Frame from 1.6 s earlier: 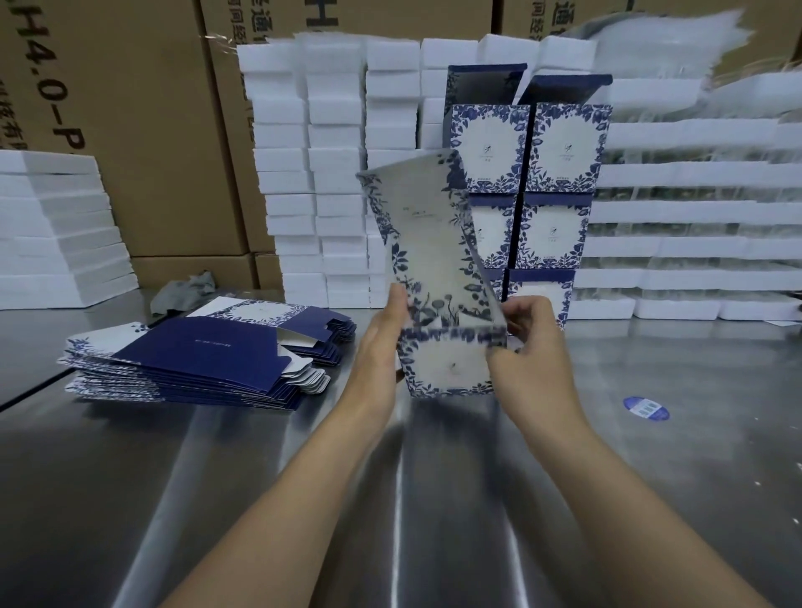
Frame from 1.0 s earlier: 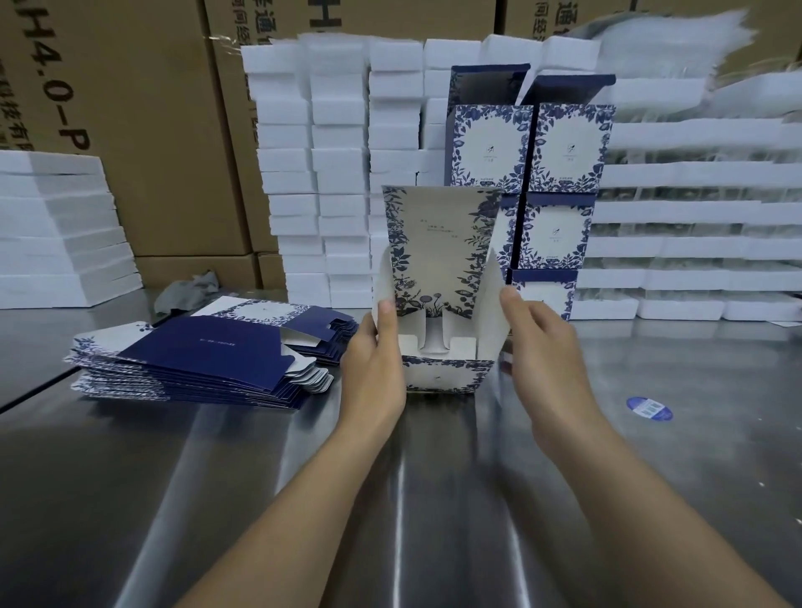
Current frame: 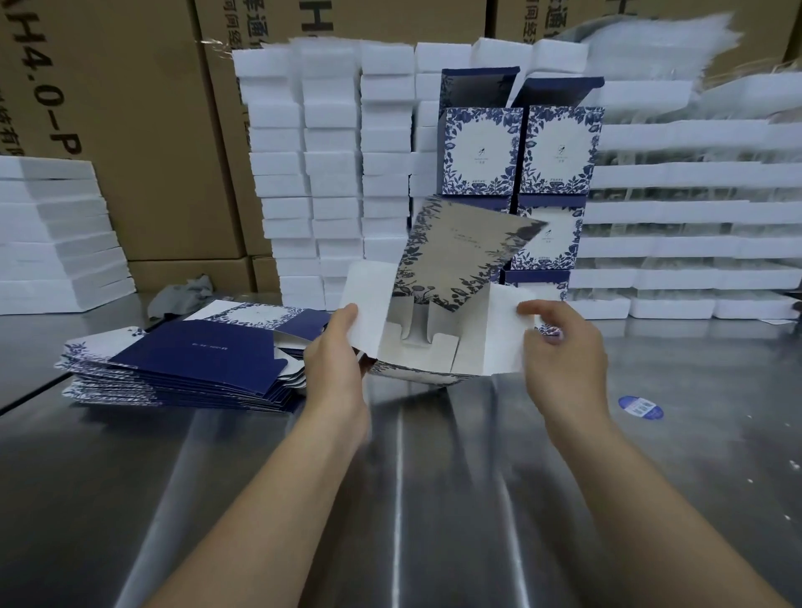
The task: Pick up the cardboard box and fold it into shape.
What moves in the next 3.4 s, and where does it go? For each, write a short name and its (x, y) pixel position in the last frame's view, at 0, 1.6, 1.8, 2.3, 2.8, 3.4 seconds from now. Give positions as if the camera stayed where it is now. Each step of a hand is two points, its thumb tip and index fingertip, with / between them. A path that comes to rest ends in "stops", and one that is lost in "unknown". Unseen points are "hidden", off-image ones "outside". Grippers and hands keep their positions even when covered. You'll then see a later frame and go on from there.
blue and white floral cardboard box: (432, 326) (471, 327) (463, 335) (440, 352) (410, 331) (431, 327)
left hand: (357, 308)/(365, 314) (460, 331)/(466, 308) (451, 324)/(420, 285) (398, 352)/(395, 364) (381, 352)/(380, 376) (411, 355)/(411, 369)
right hand: (544, 342)/(515, 308) (480, 287)/(455, 292) (471, 306)/(460, 292) (416, 361)/(416, 335) (391, 350)/(388, 410) (423, 367)/(421, 393)

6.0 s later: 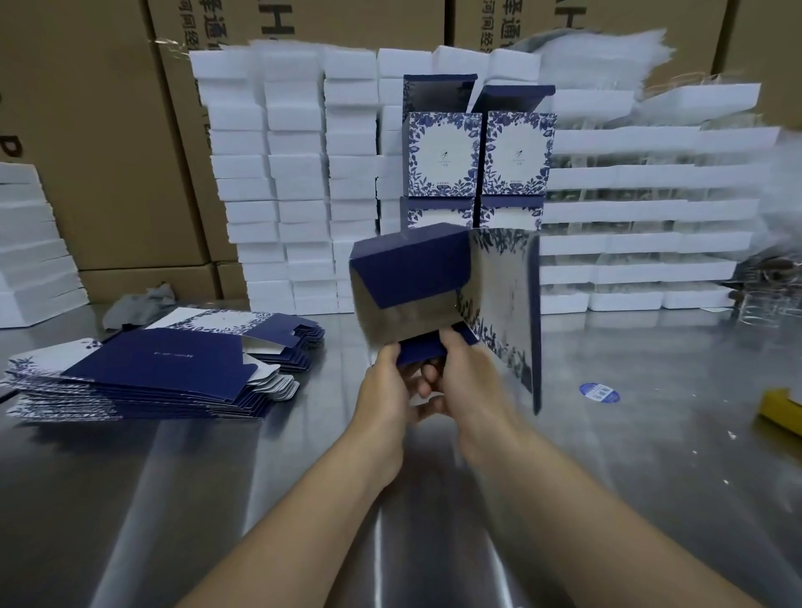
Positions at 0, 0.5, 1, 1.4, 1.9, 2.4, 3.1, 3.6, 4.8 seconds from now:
blue and white floral cardboard box: (439, 298) (433, 306) (412, 392) (433, 403) (415, 410) (420, 413) (439, 423) (448, 426) (441, 424)
left hand: (402, 350)/(433, 357) (419, 337)/(370, 276) (389, 307)/(382, 289) (395, 334)/(398, 307) (379, 346)/(393, 309) (369, 337)/(380, 331) (412, 331)/(419, 351) (412, 345)/(416, 353) (400, 329)/(403, 343)
right hand: (439, 330)/(433, 364) (461, 319)/(470, 352) (453, 313)/(471, 333) (455, 323)/(463, 324) (470, 326)/(456, 320) (453, 320)/(441, 340) (430, 340)/(413, 336) (439, 336)/(424, 336) (443, 328)/(441, 331)

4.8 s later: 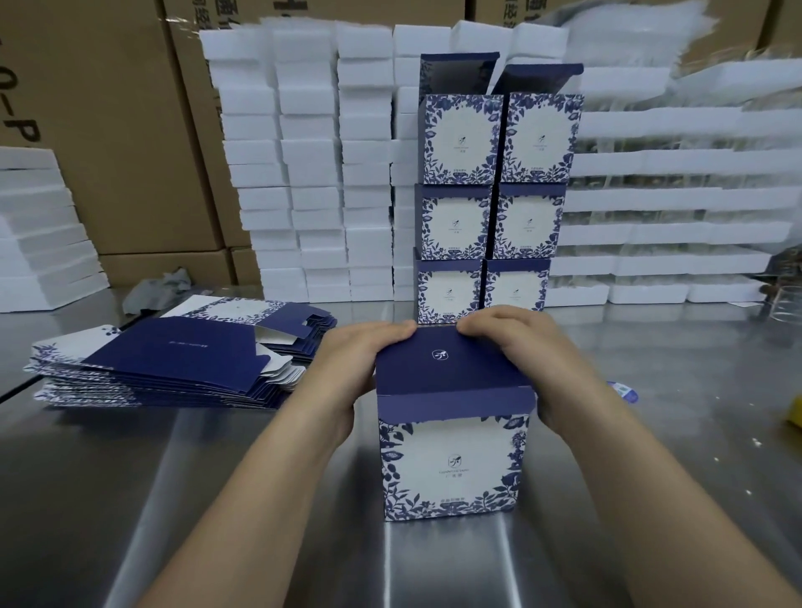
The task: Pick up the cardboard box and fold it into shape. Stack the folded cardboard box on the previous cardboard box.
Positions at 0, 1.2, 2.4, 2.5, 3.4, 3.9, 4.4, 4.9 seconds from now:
blue and white floral cardboard box: (452, 424) (433, 362) (455, 376) (454, 377) (399, 346) (388, 313) (384, 20) (466, 35)
left hand: (412, 327)/(416, 340) (429, 338)/(422, 308) (440, 311)/(427, 282) (455, 332)/(429, 282) (436, 368)/(398, 309) (407, 340)/(367, 304) (402, 47)/outside (482, 30)/outside
right hand: (457, 326)/(455, 329) (438, 343)/(445, 306) (482, 279)/(473, 281) (515, 260)/(482, 283) (475, 322)/(450, 323) (466, 336)/(461, 343) (444, 348)/(447, 342) (448, 356)/(448, 344)

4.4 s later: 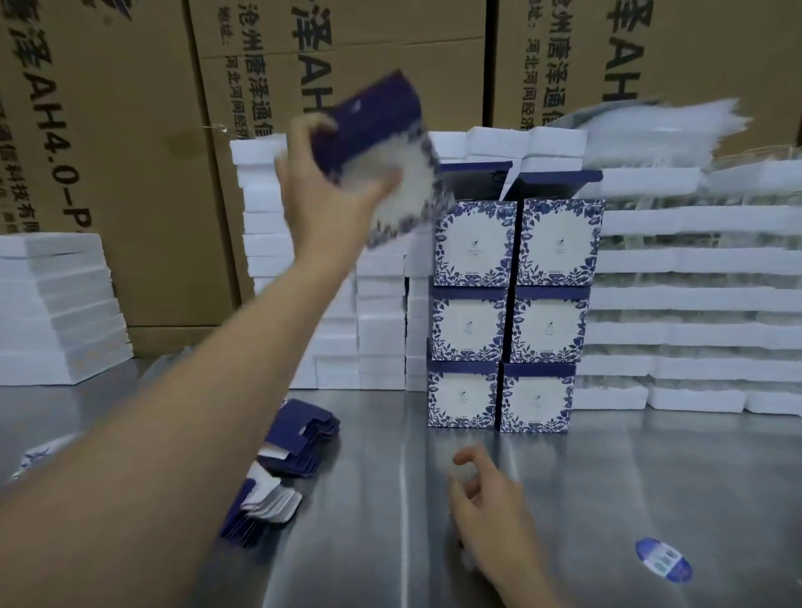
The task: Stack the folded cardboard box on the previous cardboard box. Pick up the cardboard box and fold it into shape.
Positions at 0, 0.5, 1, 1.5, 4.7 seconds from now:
blue and white floral cardboard box: (382, 160) (477, 149) (481, 146) (459, 184) (459, 184)
blue and white floral cardboard box: (257, 451) (257, 451) (257, 451) (257, 451) (408, 518)
left hand: (402, 179)/(346, 135) (493, 144)/(464, 103) (494, 147)/(428, 60) (277, 410)/(269, 389) (372, 483)/(387, 480)
right hand: (449, 478)/(453, 470) (455, 484)/(455, 471) (457, 475)/(458, 456) (466, 479)/(459, 458) (465, 479)/(481, 445)

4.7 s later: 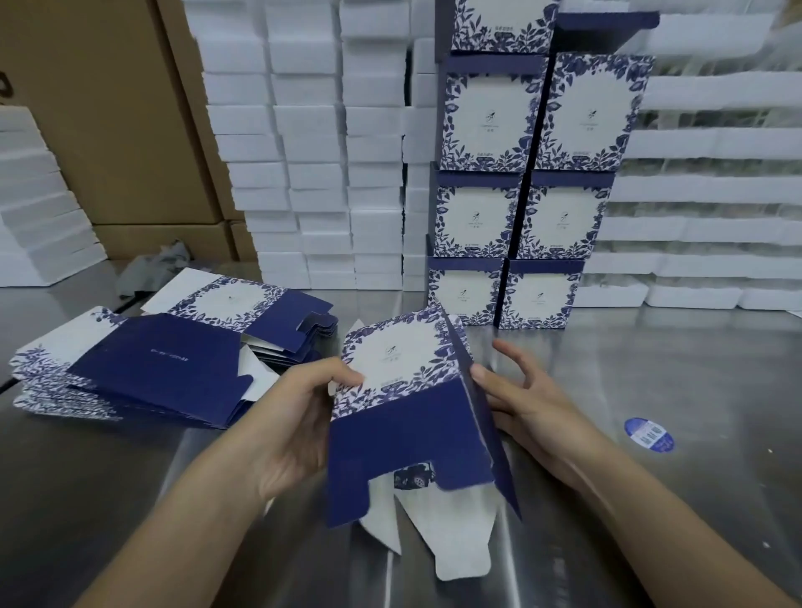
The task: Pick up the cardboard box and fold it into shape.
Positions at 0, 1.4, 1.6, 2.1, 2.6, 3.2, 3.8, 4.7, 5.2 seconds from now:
blue and white floral cardboard box: (414, 407) (409, 375) (408, 373) (405, 363) (406, 379) (414, 421) (416, 381) (382, 336) (376, 286)
left hand: (379, 376)/(392, 374) (376, 362)/(375, 326) (342, 337)/(361, 327) (318, 329)/(351, 339) (319, 335)/(342, 351) (333, 328)/(349, 354) (319, 326)/(345, 346) (258, 297)/(317, 312) (346, 317)/(317, 262)
right hand: (470, 372)/(484, 341) (453, 379)/(441, 376) (477, 355)/(454, 372) (496, 340)/(462, 344) (490, 350)/(459, 367) (499, 350)/(466, 366) (505, 340)/(469, 358) (502, 350)/(468, 346) (486, 342)/(456, 331)

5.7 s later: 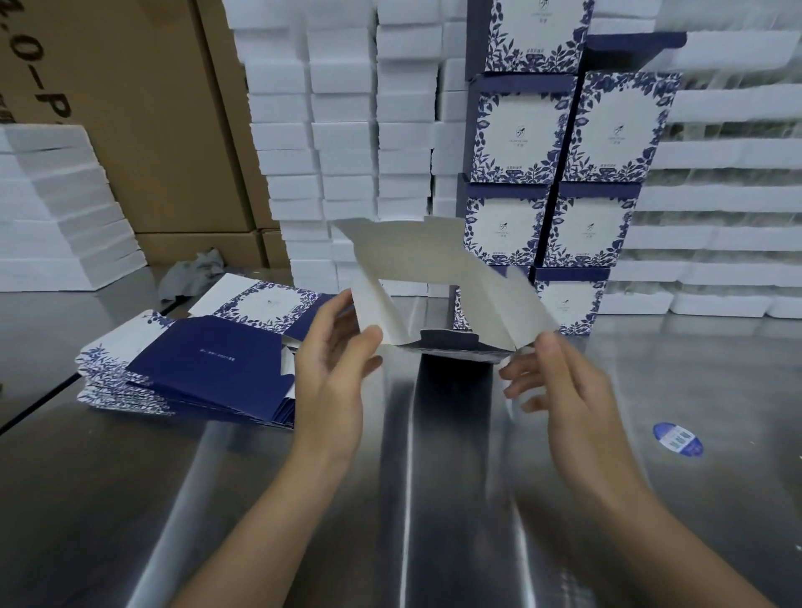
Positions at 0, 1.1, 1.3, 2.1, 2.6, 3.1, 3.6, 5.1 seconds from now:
blue and white floral cardboard box: (436, 295) (483, 285) (487, 285) (495, 314) (474, 341) (448, 352) (456, 424) (499, 320)
left hand: (376, 329)/(366, 293) (365, 329)/(403, 298) (409, 341)/(423, 301) (444, 367)/(438, 317) (457, 402)/(463, 348) (477, 417)/(491, 368) (465, 406)/(521, 392) (543, 407)/(543, 381)
right hand: (546, 337)/(508, 364) (594, 356)/(571, 316) (560, 349)/(570, 303) (538, 358)/(615, 254) (486, 413)/(533, 307) (523, 354)/(512, 333) (498, 426)/(512, 371) (537, 350)/(508, 374)

